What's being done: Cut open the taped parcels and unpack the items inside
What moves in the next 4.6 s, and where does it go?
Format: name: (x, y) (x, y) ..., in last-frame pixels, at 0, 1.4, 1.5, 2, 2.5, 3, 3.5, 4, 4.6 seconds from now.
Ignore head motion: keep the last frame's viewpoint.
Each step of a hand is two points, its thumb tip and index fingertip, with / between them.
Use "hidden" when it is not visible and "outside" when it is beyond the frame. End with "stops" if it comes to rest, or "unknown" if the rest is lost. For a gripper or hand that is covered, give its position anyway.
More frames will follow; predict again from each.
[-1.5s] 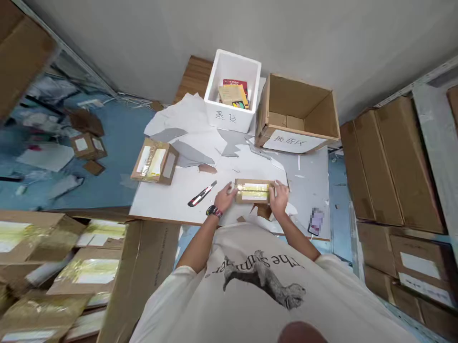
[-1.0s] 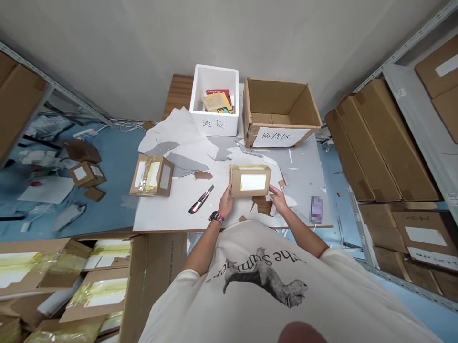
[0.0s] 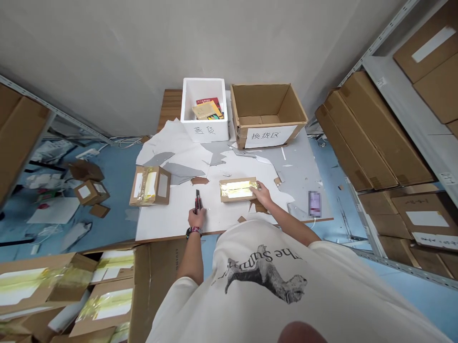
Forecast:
red and black utility knife: (198, 202) (234, 187) (239, 186) (264, 186) (270, 186) (274, 185) (279, 184) (266, 188) (264, 185)
left hand: (204, 208)/(198, 209) (228, 196)/(222, 183) (228, 196)/(222, 183) (228, 196)/(223, 181) (229, 194)/(231, 182) (227, 195)/(229, 183) (237, 188)/(240, 178) (241, 185)/(244, 178) (241, 184)/(243, 178)
right hand: (251, 188)/(255, 182) (241, 191)/(235, 188) (245, 191)/(241, 188) (274, 189)/(265, 186) (278, 189)/(269, 185) (278, 188)/(268, 184) (281, 189)/(276, 182) (269, 193)/(263, 186) (266, 191)/(261, 182)

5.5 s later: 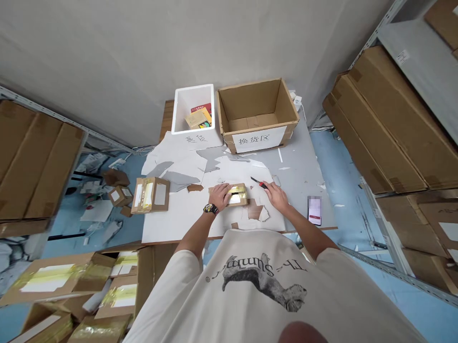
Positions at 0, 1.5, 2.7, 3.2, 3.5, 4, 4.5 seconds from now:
red and black utility knife: (263, 185) (252, 194) (203, 207) (202, 207) (202, 206) (206, 203) (208, 203)
left hand: (229, 192)/(233, 186) (238, 205)/(241, 194) (199, 213)/(202, 210) (195, 211)/(202, 208) (196, 208)/(204, 206) (200, 206)/(206, 202) (200, 205)/(205, 203)
right hand: (267, 190)/(264, 181) (256, 198)/(255, 198) (222, 206)/(219, 199) (224, 205)/(223, 200) (224, 205)/(224, 203) stops

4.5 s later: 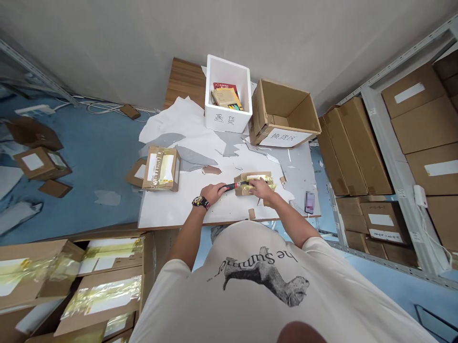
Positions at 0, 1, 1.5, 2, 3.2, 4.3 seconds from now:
red and black utility knife: (230, 187) (228, 195) (232, 200) (212, 196) (225, 194) (222, 189)
left hand: (225, 188)/(225, 187) (225, 196)/(226, 198) (228, 201)/(229, 201) (210, 204)/(210, 199) (219, 200)/(223, 190) (219, 194)/(223, 184)
right hand: (251, 190)/(250, 189) (251, 190)/(255, 190) (249, 188)/(253, 191) (247, 184)/(243, 176) stops

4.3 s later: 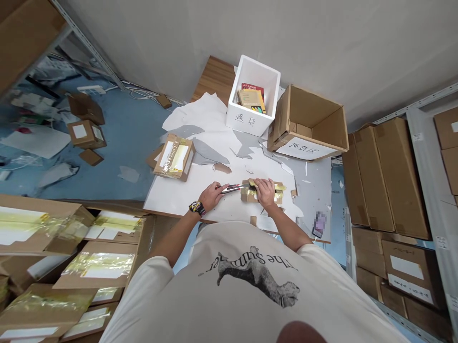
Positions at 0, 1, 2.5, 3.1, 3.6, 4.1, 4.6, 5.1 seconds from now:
small cardboard parcel with yellow tape: (262, 192) (268, 191) (271, 196) (272, 194) (272, 194) stops
red and black utility knife: (228, 189) (215, 191) stops
left hand: (224, 193)/(230, 185) (253, 191)/(257, 189) unknown
right hand: (256, 187)/(252, 179) (267, 199)/(268, 196) (275, 198)/(279, 185) (277, 198)/(277, 185) (278, 196)/(276, 183) (266, 199)/(260, 196) (253, 203)/(244, 199) unknown

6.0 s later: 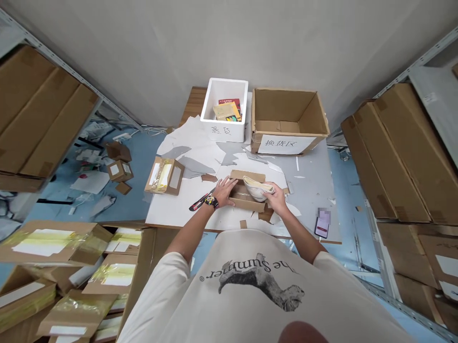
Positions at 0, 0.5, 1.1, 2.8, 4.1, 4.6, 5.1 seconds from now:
small cardboard parcel with yellow tape: (247, 191) (246, 201) stops
black book with 365 on the cover: (258, 188) (251, 187) (247, 189) (273, 181) (271, 190) (262, 181) (249, 179)
white wrapping sheet: (257, 191) (250, 189) (245, 191) (257, 199) (249, 180) (249, 194) (249, 194)
left hand: (237, 203)/(238, 183) (242, 194)/(243, 189) (237, 197)/(238, 188) unknown
right hand: (262, 192)/(262, 186) (265, 212)/(249, 209) (258, 201)/(256, 189) (284, 191)/(284, 184) (287, 205)/(285, 200) (284, 181)/(284, 171) (269, 173)/(271, 173)

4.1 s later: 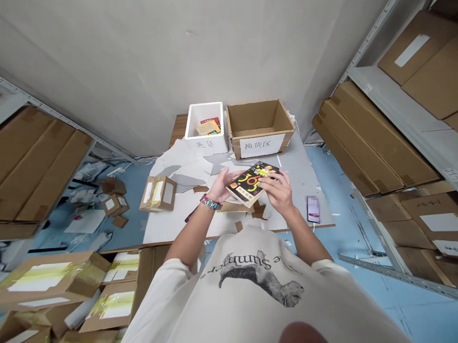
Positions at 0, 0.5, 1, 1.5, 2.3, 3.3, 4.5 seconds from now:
small cardboard parcel with yellow tape: (236, 202) (236, 202) (236, 202) (236, 202) (236, 202) (233, 193) (233, 192)
black book with 365 on the cover: (253, 183) (244, 178) (233, 178) (219, 177) (208, 152) (201, 125) (201, 125)
white wrapping sheet: (236, 183) (240, 196) (240, 196) (240, 196) (240, 196) (236, 194) (235, 191)
left hand: (235, 173)/(244, 175) (232, 188)/(233, 177) (215, 179)/(216, 179) (192, 183)/(192, 183) (192, 153)/(196, 157) (235, 201)/(236, 192) (218, 194)/(217, 203)
right hand: (262, 188)/(260, 184) (257, 169)/(258, 162) (245, 166)/(248, 168) (228, 165)/(231, 164) (207, 150)/(210, 148) (249, 195)/(250, 186) (250, 195)/(251, 195)

